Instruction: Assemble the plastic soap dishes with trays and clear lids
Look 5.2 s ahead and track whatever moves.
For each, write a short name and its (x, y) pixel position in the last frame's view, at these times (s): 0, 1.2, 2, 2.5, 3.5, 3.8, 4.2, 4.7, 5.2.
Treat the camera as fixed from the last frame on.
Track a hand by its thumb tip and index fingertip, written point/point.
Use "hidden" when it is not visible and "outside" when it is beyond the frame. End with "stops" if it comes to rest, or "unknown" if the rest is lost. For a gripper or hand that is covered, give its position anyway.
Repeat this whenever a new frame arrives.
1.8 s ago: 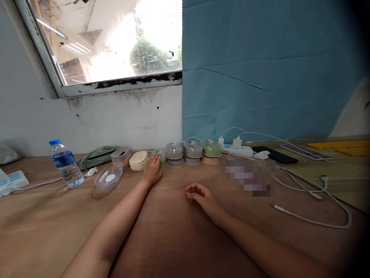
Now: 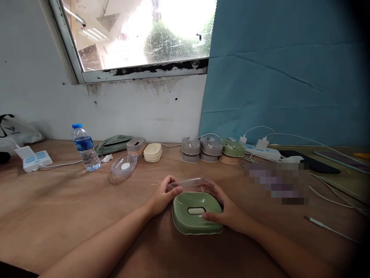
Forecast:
green slotted soap dish: (197, 212) (200, 211) (200, 211) (198, 212) (199, 194) (198, 194) (168, 173) (149, 172) (144, 169)
clear plastic lid: (190, 185) (175, 184) (123, 164) stops
cream soap dish tray: (197, 231) (200, 231) (200, 231) (199, 231) (198, 205) (197, 203) (196, 198) (195, 199) (194, 200)
left hand: (182, 188)/(178, 186) (172, 192)/(172, 193) (126, 165)/(126, 168) (129, 164)/(128, 164) (193, 203)/(186, 192) (192, 199)/(191, 191) (174, 182)/(169, 175) (159, 183)/(149, 182) (148, 179)/(145, 177)
right hand: (204, 214)/(203, 177) (207, 193)/(207, 188) (208, 193)/(207, 189) (208, 198)/(200, 189) (206, 204)/(206, 178) (205, 202)/(204, 179) (205, 211)/(204, 178) (204, 216)/(200, 186) (204, 222)/(197, 192)

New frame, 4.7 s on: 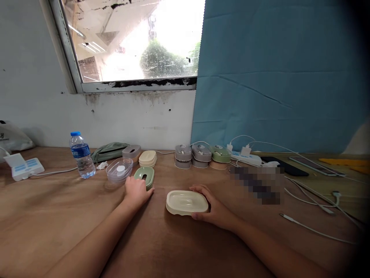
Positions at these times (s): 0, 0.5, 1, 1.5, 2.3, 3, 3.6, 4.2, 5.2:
cream soap dish tray: (187, 202) (186, 204) (186, 204) (187, 205) (150, 151) (149, 153) stops
grey slotted soap dish: (183, 153) (183, 153) (183, 153) (183, 153) (183, 153) (183, 153) (185, 152) (182, 158) (185, 207)
clear plastic lid: (183, 148) (183, 148) (183, 148) (183, 148) (183, 148) (183, 148) (185, 148) (181, 153) (184, 198)
left hand: (154, 188)/(144, 188) (143, 185)/(140, 183) (143, 185)/(140, 179) (171, 208)/(176, 199) (155, 159)/(157, 158) (150, 159)/(151, 157) (186, 157)/(182, 145) (185, 164)/(180, 154) (172, 217)/(177, 197)

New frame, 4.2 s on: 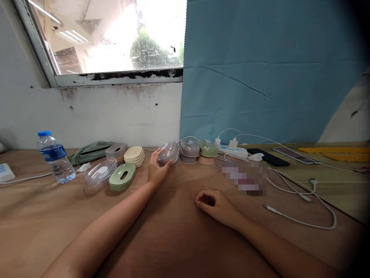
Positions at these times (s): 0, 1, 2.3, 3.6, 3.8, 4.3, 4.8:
grey slotted soap dish: (168, 154) (170, 207) (171, 218) (170, 217) (168, 211) (164, 194) (162, 192)
clear plastic lid: (167, 150) (168, 198) (95, 165) (97, 170) stops
cream soap dish tray: hidden (170, 225) (172, 238) (173, 236) (170, 228) (167, 208) (165, 211)
left hand: (171, 161)/(165, 151) (153, 221)/(159, 198) (74, 171)/(82, 165) (158, 248)/(168, 226) (154, 235)/(162, 222) (150, 200)/(153, 192) (148, 195)/(150, 189)
right hand: (199, 201)/(197, 203) (178, 216)/(172, 180) (174, 196)/(173, 190) (177, 226)/(170, 206) (179, 227)/(170, 204) (178, 215)/(170, 185) (179, 227)/(171, 177)

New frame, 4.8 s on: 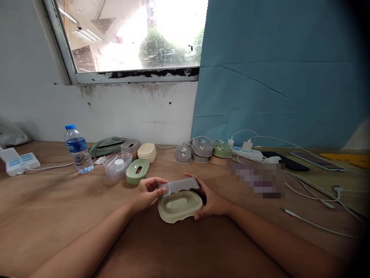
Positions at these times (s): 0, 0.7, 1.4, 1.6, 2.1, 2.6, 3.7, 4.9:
grey slotted soap dish: (179, 187) (176, 190) (138, 163) (138, 164) stops
cream soap dish tray: (180, 206) (177, 212) (177, 207) (177, 207) (176, 207) (177, 207) (182, 193) (149, 146)
left hand: (167, 189)/(168, 184) (166, 198)/(171, 190) (145, 172)/(146, 167) (145, 172)/(146, 168) (145, 171)/(146, 167) (145, 172)/(146, 168) (167, 208)/(172, 200) (146, 153)/(148, 151)
right hand: (197, 221)/(187, 174) (195, 223)/(186, 174) (195, 223)/(185, 177) (195, 223)/(185, 177) (194, 222)/(184, 177) (194, 222)/(184, 177) (194, 193)/(189, 182) (197, 183)/(194, 176)

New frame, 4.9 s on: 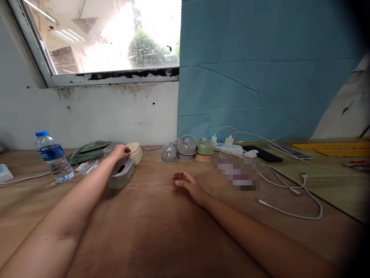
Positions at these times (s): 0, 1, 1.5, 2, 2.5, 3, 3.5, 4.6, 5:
grey slotted soap dish: (169, 154) (168, 161) (161, 189) (167, 205) stops
clear plastic lid: (169, 150) (168, 157) (160, 183) (161, 185) (168, 171) (171, 171) (168, 182) (150, 159) (149, 158)
cream soap dish tray: hidden hidden (152, 204) (160, 223) stops
left hand: (130, 155)/(132, 153) (170, 168)/(165, 155) (159, 201)/(155, 177) (154, 188)/(152, 179) (146, 183)/(146, 170) (146, 181)/(158, 177) (153, 188)/(160, 184) (149, 164)/(152, 162) (149, 163)/(151, 161)
right hand: (176, 182)/(175, 176) (178, 180)/(178, 177) (174, 189)/(171, 175) (173, 184)/(168, 178) (178, 174)/(178, 175) (183, 172)/(183, 170) (182, 171)/(178, 174) stops

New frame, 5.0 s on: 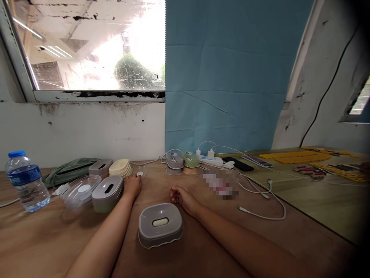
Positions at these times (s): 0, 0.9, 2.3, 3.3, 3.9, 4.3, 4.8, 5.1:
grey slotted soap dish: (160, 224) (160, 224) (161, 223) (123, 173) (107, 185) stops
clear plastic lid: (139, 174) (138, 177) (131, 193) stops
cream soap dish tray: (161, 243) (161, 243) (161, 243) (161, 243) (161, 243) (160, 231) (162, 214) (163, 208)
left hand: (139, 179)/(141, 177) (138, 186)/(141, 180) (145, 252)/(153, 233) (126, 189)/(127, 183) (113, 188)/(113, 186) (113, 190)/(112, 189) stops
right hand: (172, 187)/(171, 189) (172, 189)/(171, 190) (170, 191)/(171, 192) (176, 193)/(163, 188) (172, 202)/(162, 198) (182, 237)/(168, 222) (186, 226)/(170, 201) (182, 219)/(172, 201)

